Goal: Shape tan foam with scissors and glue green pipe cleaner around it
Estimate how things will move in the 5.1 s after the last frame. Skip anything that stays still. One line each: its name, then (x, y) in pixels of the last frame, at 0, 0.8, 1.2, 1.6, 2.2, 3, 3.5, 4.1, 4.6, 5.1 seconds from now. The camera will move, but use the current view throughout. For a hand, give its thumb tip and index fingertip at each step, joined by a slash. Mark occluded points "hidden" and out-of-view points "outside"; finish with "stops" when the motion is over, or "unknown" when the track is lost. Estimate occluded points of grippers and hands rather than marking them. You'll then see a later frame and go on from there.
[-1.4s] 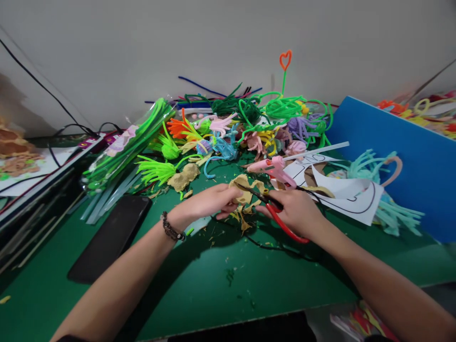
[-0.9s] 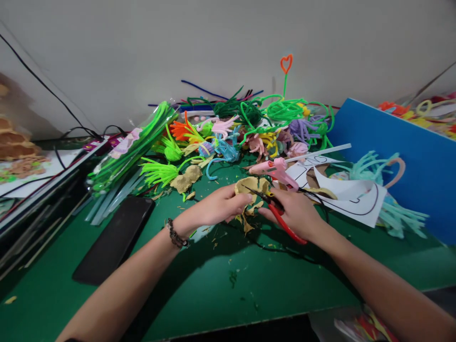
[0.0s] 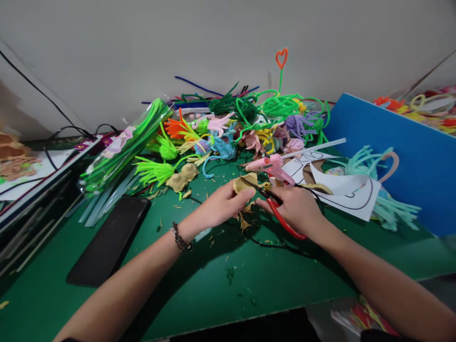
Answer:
tan cup-shaped foam piece: (245, 185) (247, 195) (246, 189) (248, 197) (250, 199) (243, 191) (249, 176) (253, 184) (250, 183) (252, 190)
left hand: (255, 191)/(245, 203) (256, 203)/(243, 212) (251, 187)/(249, 198) (256, 195)/(251, 207) (257, 196)/(242, 210) (261, 211)/(249, 203) (255, 183)/(254, 180) (258, 195)/(258, 179) (257, 195)/(256, 180) (258, 200)/(256, 190)
right hand: (254, 199)/(269, 202) (252, 209)/(271, 206) (254, 198)/(273, 201) (251, 211)/(262, 197) (252, 217)/(264, 200) (266, 213)/(268, 197) (257, 208)/(265, 197) (260, 205)/(272, 199) (264, 201)/(278, 199) (256, 206)/(271, 196)

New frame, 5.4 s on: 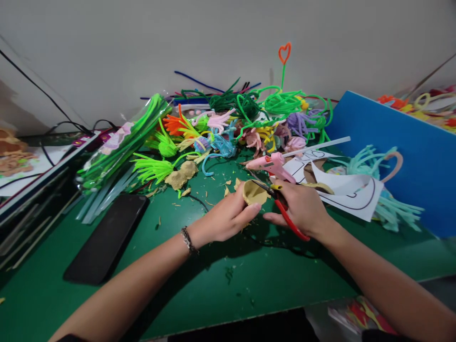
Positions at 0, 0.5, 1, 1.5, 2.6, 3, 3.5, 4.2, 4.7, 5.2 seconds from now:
tan cup-shaped foam piece: (254, 193) (248, 188) (251, 193) (249, 190) (247, 196) (247, 187) (253, 195) (249, 198) stops
left hand: (260, 203)/(263, 192) (253, 193)/(256, 194) (255, 202)/(259, 197) (252, 196)/(253, 201) (247, 199)/(231, 213) (251, 188)/(249, 198) (264, 204)/(255, 212) (253, 207)/(242, 220) (259, 210)/(251, 208) (263, 213)/(257, 208)
right hand: (256, 212)/(272, 199) (258, 213)/(271, 200) (255, 216)/(268, 199) (259, 208)/(275, 201) (260, 215)/(278, 208) (258, 203)/(273, 200) (255, 211)/(267, 197) (258, 218)/(277, 208) (257, 220)/(267, 199) (258, 214)/(270, 200)

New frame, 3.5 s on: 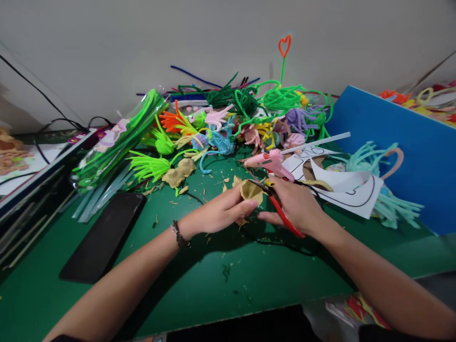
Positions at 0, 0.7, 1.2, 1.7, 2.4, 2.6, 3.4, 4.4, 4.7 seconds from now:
tan cup-shaped foam piece: (251, 193) (247, 196) (246, 192) (246, 193) (244, 188) (246, 180) (249, 188) (245, 190) (245, 191)
left hand: (261, 202)/(252, 209) (251, 205)/(240, 218) (256, 208)/(249, 206) (261, 210)/(254, 206) (258, 201)/(252, 197) (256, 191)/(255, 184) (258, 197)/(256, 199) (248, 196)/(246, 202) (246, 197)/(242, 202)
right hand: (253, 209)/(265, 195) (256, 215)/(275, 205) (254, 218)/(265, 197) (255, 212)/(268, 198) (258, 205)/(271, 200) (258, 198)/(273, 197) (255, 205)/(269, 195) (251, 218)/(269, 197) (253, 217)/(272, 201)

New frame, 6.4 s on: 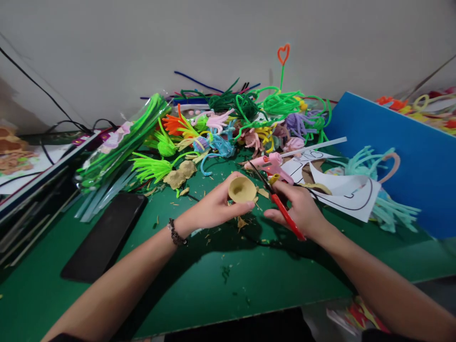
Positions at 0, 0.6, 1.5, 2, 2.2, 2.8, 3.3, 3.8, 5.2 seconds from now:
tan cup-shaped foam piece: (242, 190) (244, 196) (243, 196) (247, 198) (247, 200) (247, 198) (242, 197) (243, 195) (239, 209)
scissors with red and yellow handles: (276, 199) (271, 204) (273, 202) (273, 204) (274, 205) (275, 206) (275, 207) (278, 197) (271, 214)
left hand: (256, 203)/(251, 193) (254, 212)/(249, 208) (253, 212)/(250, 204) (258, 215)/(256, 204) (260, 217)/(256, 206) (258, 213)/(255, 207) (251, 213)/(249, 208) (239, 181)/(236, 210) (249, 217)/(236, 226)
right hand: (260, 212)/(279, 204) (253, 226)/(269, 205) (261, 231)/(264, 198) (255, 225)/(265, 200) (257, 224)/(267, 202) (261, 219)/(269, 204) (259, 215)/(275, 210) (263, 210)/(283, 202) (258, 240)/(271, 215)

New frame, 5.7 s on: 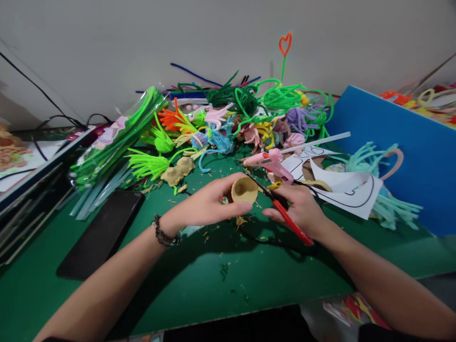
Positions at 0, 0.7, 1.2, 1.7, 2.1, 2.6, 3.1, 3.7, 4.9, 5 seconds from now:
tan cup-shaped foam piece: (244, 191) (243, 197) (242, 195) (245, 191) (246, 195) (242, 193) (240, 199) (241, 203) (245, 192) (245, 192)
left hand: (255, 203)/(255, 196) (256, 207)/(232, 209) (252, 202)/(236, 209) (250, 204)/(250, 200) (249, 207)/(250, 208) (253, 215)/(250, 203) (243, 218)/(246, 212) (241, 221)/(247, 215) (262, 210)/(255, 197) (262, 211)/(255, 198)
right hand: (261, 216)/(277, 210) (257, 224)/(268, 206) (260, 218)/(271, 209) (254, 211)/(264, 200) (257, 218)/(266, 204) (268, 213)/(267, 200) (257, 226)/(262, 203) (254, 224)/(262, 203) (258, 219)/(267, 201) (259, 219)/(266, 200)

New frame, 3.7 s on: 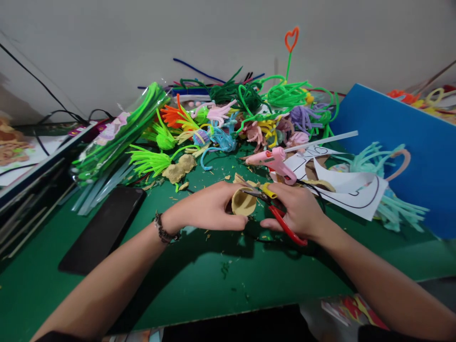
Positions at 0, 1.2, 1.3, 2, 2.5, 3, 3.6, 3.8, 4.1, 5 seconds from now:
tan cup-shaped foam piece: (244, 201) (248, 191) (248, 191) (244, 181) (248, 171) (251, 178) stops
scissors with red and yellow handles: (271, 204) (276, 200) (276, 200) (282, 191) (281, 193) stops
left hand: (243, 219)/(249, 214) (265, 209)/(257, 196) (265, 210)/(258, 197) (245, 168)/(247, 187) (254, 182)/(257, 163) (255, 192)/(255, 169) (258, 195)/(257, 172) (259, 196)/(259, 173) (257, 194)/(257, 174) (256, 195)/(261, 173)
right hand: (256, 223)/(264, 202) (261, 218)/(269, 200) (262, 218)/(269, 199) (269, 202)/(282, 198) (270, 208)/(267, 188) (268, 210)/(265, 190) (266, 212)/(275, 201) (265, 208)/(278, 202) (265, 202)/(284, 204) (269, 212)/(272, 198)

